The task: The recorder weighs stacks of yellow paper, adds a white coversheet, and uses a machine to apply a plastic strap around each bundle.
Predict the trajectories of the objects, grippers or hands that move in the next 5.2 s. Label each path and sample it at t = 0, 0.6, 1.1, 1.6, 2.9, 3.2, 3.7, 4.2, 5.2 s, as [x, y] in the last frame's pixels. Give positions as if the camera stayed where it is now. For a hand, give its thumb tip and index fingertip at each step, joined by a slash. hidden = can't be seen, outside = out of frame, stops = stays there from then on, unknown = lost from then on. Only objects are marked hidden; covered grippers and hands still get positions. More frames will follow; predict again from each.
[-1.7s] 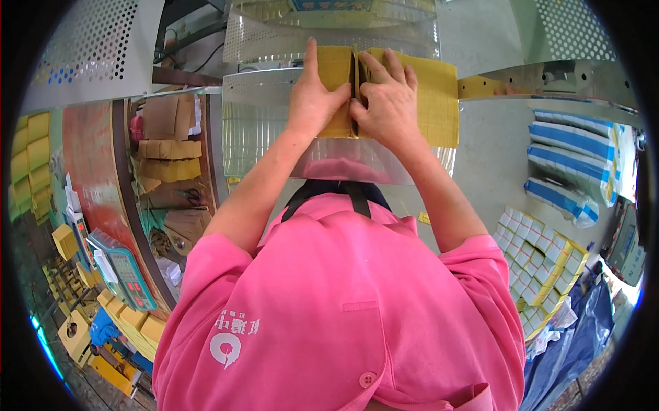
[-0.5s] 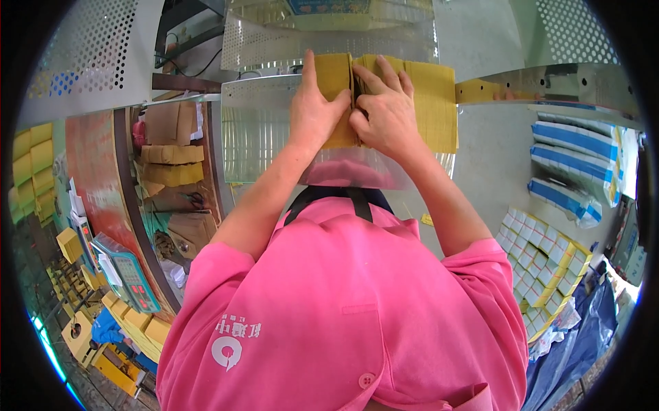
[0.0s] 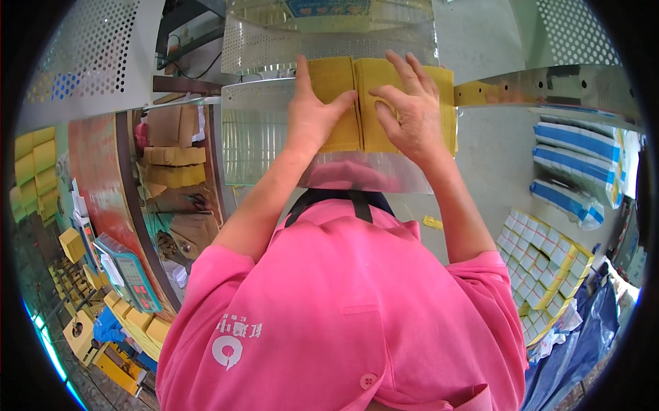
stack of yellow paper: [379, 105] [381, 105] [382, 108] [375, 111] [365, 100] [376, 92] [381, 86] stops
left hand: [354, 97]/[298, 60] [355, 105]/[310, 62] [337, 88]/[297, 63] [308, 90]/[317, 90] [287, 96]/[304, 88] [309, 116]/[316, 101] [301, 91]/[313, 78] [305, 94]/[319, 81] [313, 92]/[318, 80]
right hand: [385, 105]/[379, 96] [377, 95]/[369, 82] [478, 137]/[471, 128] [449, 115]/[436, 114] [442, 109]/[428, 98] [437, 119]/[437, 106] [420, 124]/[453, 71] [341, 86]/[351, 29] [433, 136]/[441, 118]

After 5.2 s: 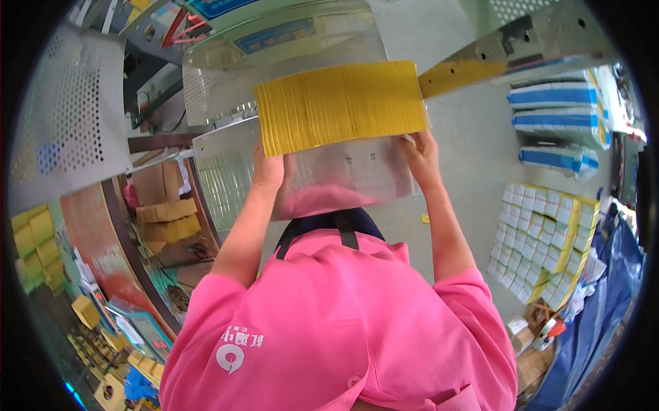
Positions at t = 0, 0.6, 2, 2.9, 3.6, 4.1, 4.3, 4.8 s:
stack of yellow paper: [342, 105] [328, 140] [323, 136] [324, 91] [328, 90] [332, 88] [331, 89] [320, 159]
left hand: [276, 127]/[279, 113] [261, 138]/[277, 145] [250, 134]/[271, 123] [269, 94]/[269, 83] [280, 96]/[283, 92] [290, 90]/[294, 85] [286, 92]/[289, 87] [270, 175]/[266, 165]
right hand: [402, 139]/[406, 119] [384, 136]/[395, 141] [379, 124]/[373, 105] [379, 79]/[375, 65] [379, 80]/[370, 72] [379, 80]/[371, 75] [375, 82]/[368, 75] [372, 152]/[380, 148]

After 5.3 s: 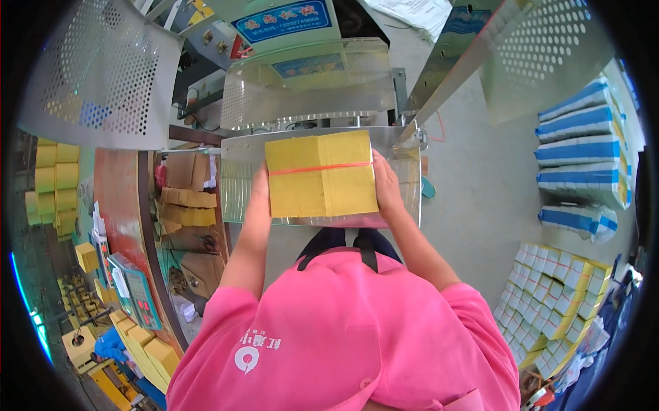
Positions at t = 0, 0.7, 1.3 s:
left hand: [271, 152]/[289, 154] [260, 164]/[276, 152] [287, 168]/[296, 155]
right hand: [377, 158]/[371, 151] [386, 177]/[384, 158] [391, 189]/[389, 173]

